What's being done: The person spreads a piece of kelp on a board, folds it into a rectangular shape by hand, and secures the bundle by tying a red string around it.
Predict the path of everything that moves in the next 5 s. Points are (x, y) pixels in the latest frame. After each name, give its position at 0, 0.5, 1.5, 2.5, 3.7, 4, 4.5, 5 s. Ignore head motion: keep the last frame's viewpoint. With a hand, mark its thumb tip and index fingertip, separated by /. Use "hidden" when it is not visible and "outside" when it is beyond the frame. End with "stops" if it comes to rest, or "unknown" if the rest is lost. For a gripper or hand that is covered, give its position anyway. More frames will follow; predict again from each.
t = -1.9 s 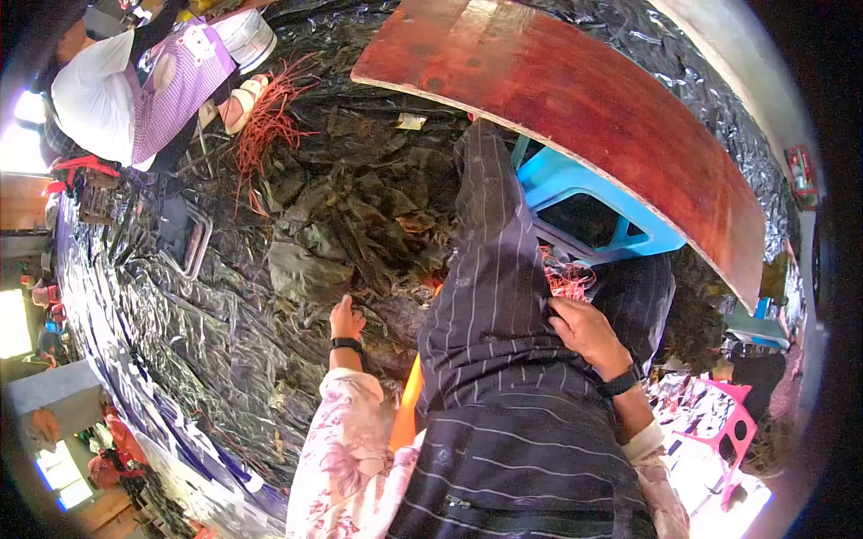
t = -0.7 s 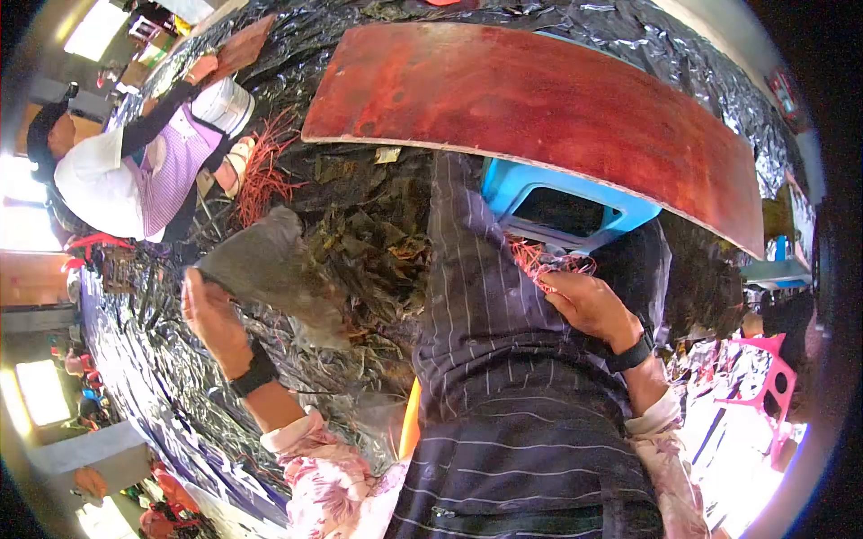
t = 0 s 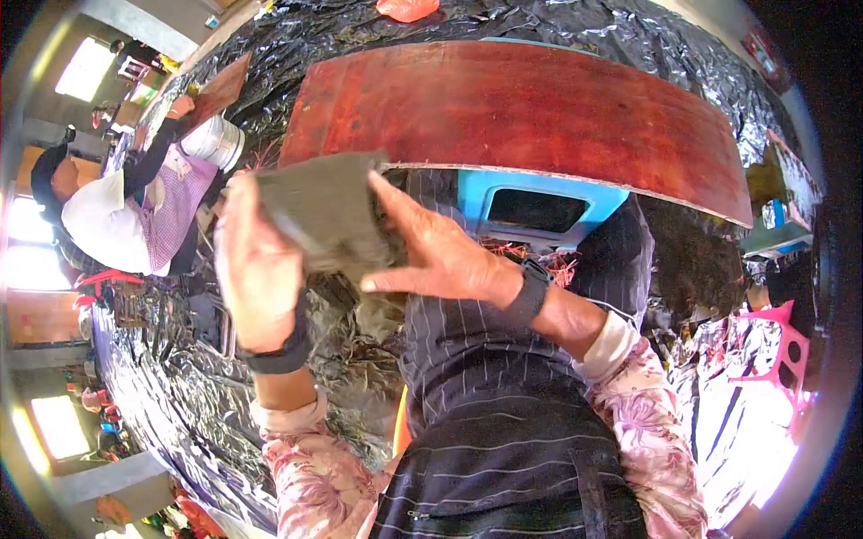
long dark green kelp sheet: (328, 213) (406, 223) (281, 306) (395, 266) (448, 247) (457, 244) (463, 242) (487, 258)
left hand: (239, 198)/(250, 178) (349, 307)/(362, 303) (242, 322)/(247, 301) (371, 253)/(378, 244) (408, 228)/(412, 251) (424, 239)/(432, 242) (421, 237)/(421, 239) (485, 240)/(477, 230)
right hand: (372, 281)/(379, 172) (412, 226)/(404, 168) (343, 332)/(325, 309) (415, 241)/(409, 234) (482, 209)/(470, 230) (492, 210)/(477, 208) (515, 198)/(498, 223) (494, 224)/(494, 247)

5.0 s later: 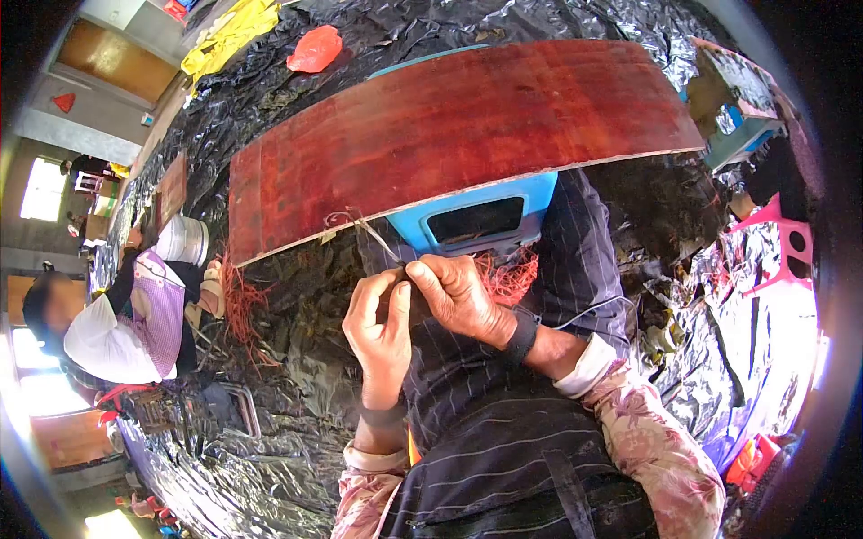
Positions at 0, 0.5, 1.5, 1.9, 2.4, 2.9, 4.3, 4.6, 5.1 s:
long dark green kelp sheet: (415, 299) (407, 308) (409, 304) (409, 294) (389, 300) (344, 252) (350, 82) (457, 90) (462, 88)
left hand: (407, 284)/(398, 277) (370, 284)/(392, 293) (381, 297)/(400, 305) (375, 279)/(395, 291) (363, 245)/(366, 248) (365, 282)/(355, 266) (133, 209)/(128, 205) (315, 138)/(292, 103) (419, 144)/(409, 99)
right hand: (408, 269)/(420, 286) (410, 275)/(414, 302) (426, 271)/(425, 295) (428, 281)/(424, 293) (374, 273)/(377, 267) (302, 199)/(317, 204) outside (651, 89)/(651, 108) (534, 144)/(524, 119)

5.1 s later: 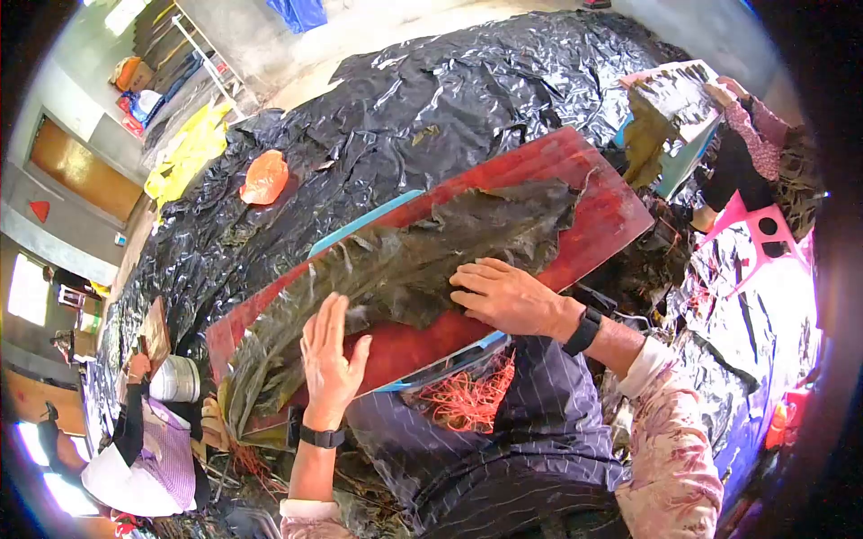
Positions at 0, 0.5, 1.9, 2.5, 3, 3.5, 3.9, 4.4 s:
long dark green kelp sheet: (394, 274) (367, 299) (297, 350) (295, 348) (302, 346) (309, 342) (304, 354) (311, 340)
left hand: (366, 338)/(347, 300) (403, 355)/(402, 345) (184, 424)/(177, 410) (226, 375)/(220, 367) (217, 385)/(216, 384) (245, 393)/(224, 372) (263, 398)/(240, 377) (262, 398)/(240, 376)
right hand: (472, 310)/(458, 290) (485, 270)/(462, 250) (355, 371)/(335, 365) (343, 389)/(336, 372) (341, 372)/(332, 366) (351, 378)/(335, 371) (285, 328)/(280, 319) (287, 295)/(289, 286)

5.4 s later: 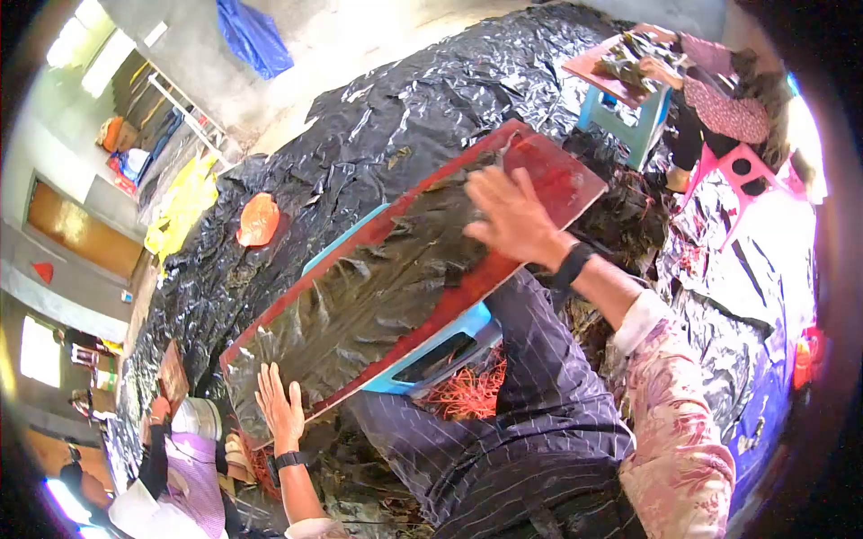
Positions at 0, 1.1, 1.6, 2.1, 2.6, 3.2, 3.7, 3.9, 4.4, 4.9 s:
long dark green kelp sheet: (380, 291) (402, 268) (399, 269) (396, 263) (372, 284) (353, 302) (360, 296) (359, 297) (361, 297) (368, 294)
left hand: (295, 384)/(272, 364) (294, 382)/(273, 363) (293, 381)/(272, 363) (298, 377)/(273, 353) (439, 246)/(427, 211) (435, 231)/(420, 211) (426, 226)/(425, 214) (422, 223)/(431, 222) (446, 222)/(447, 216) (435, 216)/(445, 242)
right hand: (471, 230)/(476, 185) (505, 182)/(521, 150) (487, 201)/(487, 172) (499, 165)/(514, 164) (502, 166)/(502, 168) (453, 219)/(452, 215) (452, 220)/(451, 221) (456, 207)/(451, 218) (459, 215)/(455, 209) (467, 200)/(462, 222)

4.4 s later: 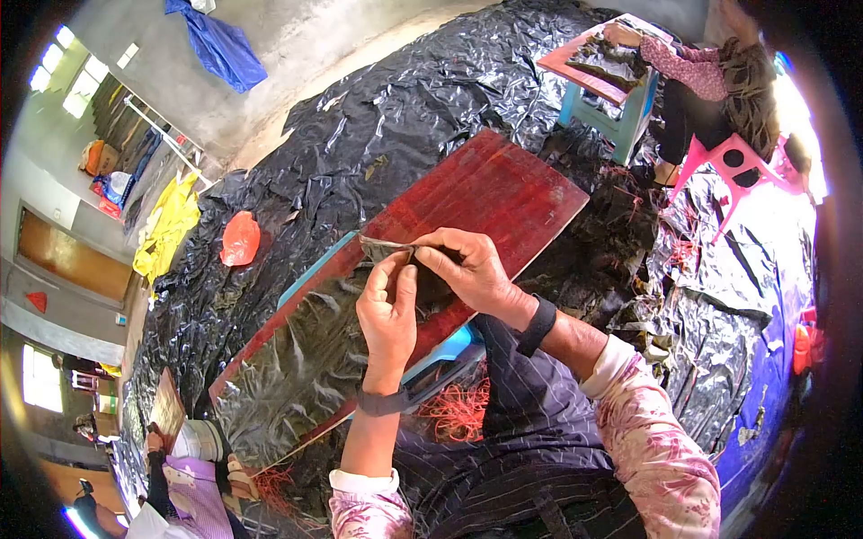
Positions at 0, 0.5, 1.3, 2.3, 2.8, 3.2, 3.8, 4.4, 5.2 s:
long dark green kelp sheet: (324, 350) (330, 347) (331, 341) (362, 306) (362, 314) (360, 315) (349, 327) (354, 330) (340, 336)
left hand: (406, 266)/(408, 256) (394, 259)/(408, 284) (419, 261)/(426, 271) (442, 293)/(436, 261) (443, 295)/(436, 261) (442, 298)/(436, 265) (441, 299)/(434, 267) (452, 306)/(438, 273) (257, 494)/(264, 482)
right hand: (419, 257)/(416, 248) (427, 241)/(424, 263) (428, 251)/(426, 271) (504, 184)/(514, 184) (440, 267)/(437, 220) (480, 213)/(485, 173) (446, 250)/(445, 200) (481, 203)/(483, 170) (497, 188)/(493, 158)

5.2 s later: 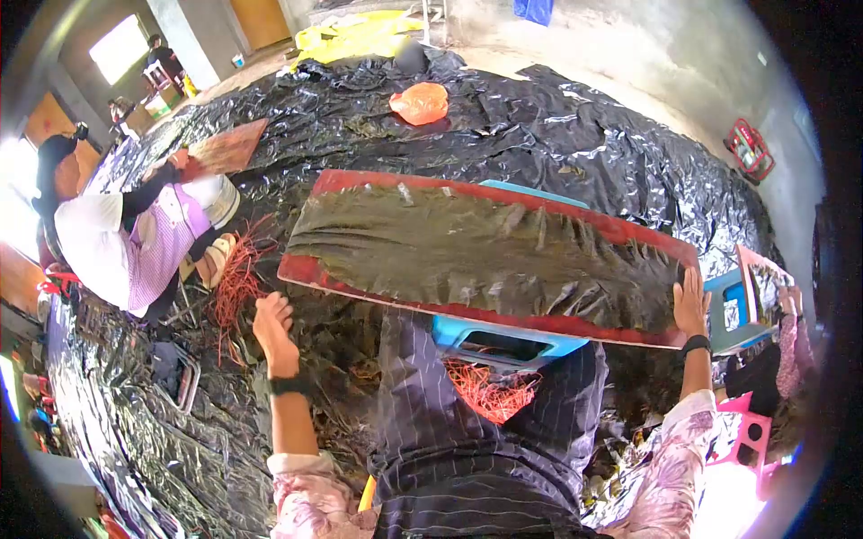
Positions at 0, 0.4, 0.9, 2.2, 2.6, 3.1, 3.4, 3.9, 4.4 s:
long dark green kelp sheet: (472, 252) (434, 246) (416, 240) (442, 241) (440, 243) (440, 246) (435, 242) (450, 254) (442, 250)
left hand: (262, 297)/(278, 293) (282, 249)/(304, 235) (253, 220)/(246, 222) (291, 184)/(290, 181) (303, 250)/(325, 247) (259, 226)/(277, 219) (252, 231)/(257, 220) (260, 243)/(262, 236) (253, 250)/(254, 247)
right hand: (678, 287)/(690, 268) (629, 278)/(635, 237) (451, 318)/(441, 285) (468, 311)/(455, 294) stops

